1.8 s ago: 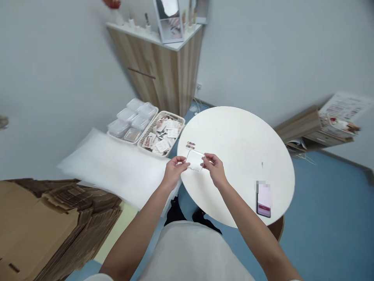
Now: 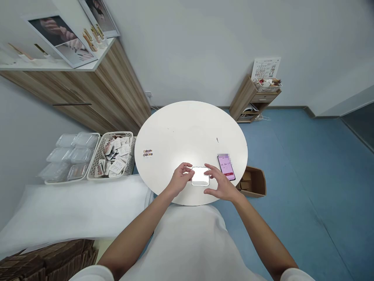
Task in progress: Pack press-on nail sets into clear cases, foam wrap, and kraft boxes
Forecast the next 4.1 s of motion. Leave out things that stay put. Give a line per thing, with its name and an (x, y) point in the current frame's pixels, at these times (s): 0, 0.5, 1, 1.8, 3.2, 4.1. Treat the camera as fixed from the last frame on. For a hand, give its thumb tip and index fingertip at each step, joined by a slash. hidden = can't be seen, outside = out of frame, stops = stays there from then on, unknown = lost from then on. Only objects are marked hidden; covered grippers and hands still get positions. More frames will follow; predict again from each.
clear plastic hinged case: (200, 176) (200, 177) (203, 178) (203, 170) (198, 169) (196, 165)
left hand: (194, 171)/(192, 167) (198, 192)/(195, 166) (202, 192)/(199, 167) (198, 180)/(195, 163) (193, 181)/(191, 176) (191, 173)/(191, 168)
right hand: (207, 193)/(205, 176) (205, 191)/(205, 177) (208, 191)/(207, 179) (206, 181)/(207, 169) (207, 174)/(207, 170) (202, 171)/(201, 168)

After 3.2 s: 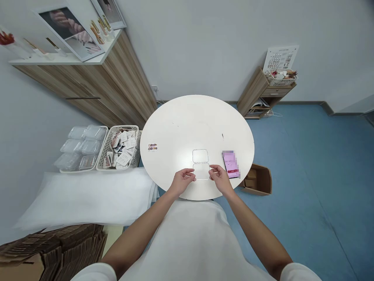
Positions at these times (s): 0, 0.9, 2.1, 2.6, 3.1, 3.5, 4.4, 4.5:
card of press-on nails: (153, 147) (153, 147) (153, 147) (153, 147) (153, 148) (152, 147) (185, 162) (191, 168)
left hand: (195, 176)/(194, 171) (194, 169)/(194, 164) (171, 162)/(171, 159) (147, 152)/(147, 142) (148, 153)/(149, 144) (148, 153)/(149, 144) (179, 169)/(182, 156) (185, 174)/(188, 161)
right hand: (211, 170)/(210, 166) (206, 167)/(205, 164) (208, 168)/(207, 159) (165, 154)/(163, 147) (157, 152)/(156, 144) (156, 152)/(157, 143) (190, 170)/(190, 156) (196, 176)/(197, 162)

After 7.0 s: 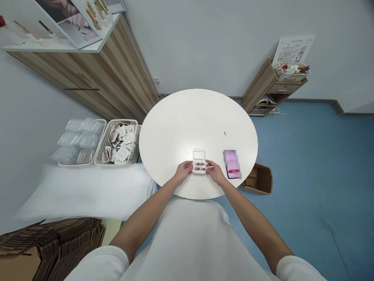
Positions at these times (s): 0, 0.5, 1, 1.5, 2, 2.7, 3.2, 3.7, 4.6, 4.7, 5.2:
clear plastic hinged case: (199, 162) (204, 166) (205, 166) (205, 172) (205, 171) (205, 170) (196, 170) (174, 163) (150, 143) stops
card of press-on nails: (199, 166) (204, 173) (205, 172) (205, 174) (205, 171) (205, 170) (196, 170) (174, 163) (150, 143) stops
left hand: (193, 167)/(193, 163) (197, 172)/(198, 168) (198, 171)/(199, 168) (197, 171)/(199, 168) (197, 169)/(200, 167) (198, 175)/(197, 170) (189, 173)/(187, 162) (170, 172)/(169, 155) (147, 148)/(147, 141) (148, 149)/(147, 141) (148, 153)/(140, 141)
right hand: (207, 170)/(205, 161) (215, 168)/(212, 164) (214, 162)/(213, 156) (216, 167)/(215, 165) (215, 169)/(213, 165) (212, 175)/(213, 169) (202, 180)/(205, 166) (180, 173)/(180, 164) (154, 149)/(154, 142) (155, 150)/(154, 142) (153, 155)/(155, 139)

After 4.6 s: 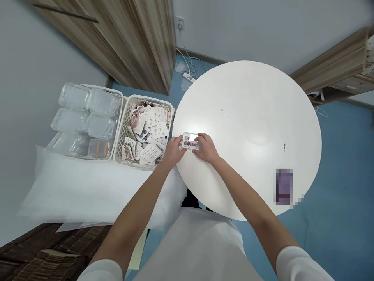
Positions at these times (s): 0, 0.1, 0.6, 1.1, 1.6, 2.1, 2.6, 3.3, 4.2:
white foam wrap sheet: hidden hidden hidden hidden (161, 196) (161, 196) (154, 200) (178, 193) (244, 173)
left hand: (186, 149)/(184, 136) (186, 149)/(184, 137) (186, 156)/(178, 137) (200, 231)/(194, 213) (177, 255)/(168, 237) (153, 227)/(144, 211) (151, 223)/(144, 209) (169, 210)/(151, 198) (229, 188)/(215, 173)
right hand: (194, 151)/(195, 140) (194, 152)/(195, 141) (196, 163)/(202, 141) (232, 213)/(227, 202) (196, 221)/(190, 213) (151, 201)/(150, 191) (142, 199)/(138, 187) (211, 216)/(206, 197) (264, 194)/(268, 182)

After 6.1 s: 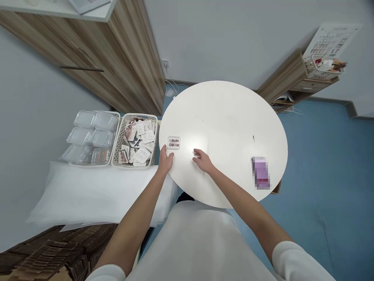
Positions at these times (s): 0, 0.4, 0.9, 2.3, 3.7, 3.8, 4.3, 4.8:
clear plastic hinged case: (174, 143) (173, 143) (205, 155) (223, 170) (219, 173) hidden hidden hidden
card of press-on nails: (174, 143) (173, 143) (205, 155) hidden hidden hidden hidden hidden
left hand: (172, 153)/(165, 145) (169, 150)/(165, 142) (197, 165)/(197, 154) (212, 192)/(212, 193) (218, 189)/(221, 182) (218, 188)/(220, 181) (217, 199)/(221, 189) (221, 187)/(219, 184)
right hand: (194, 158)/(193, 149) (177, 150)/(178, 141) (213, 165)/(211, 155) (225, 191)/(224, 190) (228, 185)/(224, 182) (225, 188)/(223, 182) (224, 199)/(222, 191) (228, 184)/(225, 182)

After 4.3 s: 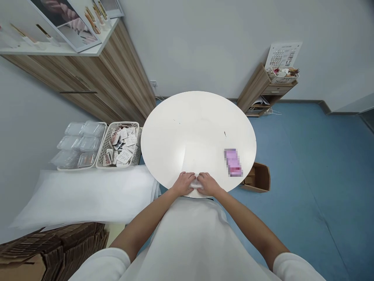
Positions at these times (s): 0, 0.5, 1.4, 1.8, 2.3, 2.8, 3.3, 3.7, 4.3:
left hand: (192, 190)/(197, 180) (195, 178)/(195, 177) (194, 187)/(199, 178) (195, 182)/(199, 172) (195, 185)/(200, 174) (196, 185)/(200, 174) (199, 185)/(202, 173) (196, 186)/(197, 175) (191, 168)/(186, 165)
right hand: (199, 189)/(198, 182) (201, 174)/(200, 173) (204, 183)/(201, 176) (203, 175)/(201, 170) (210, 169)/(215, 166) (209, 169)/(208, 167) (204, 170)/(200, 167) (203, 175)/(200, 165) (203, 176)/(201, 164)

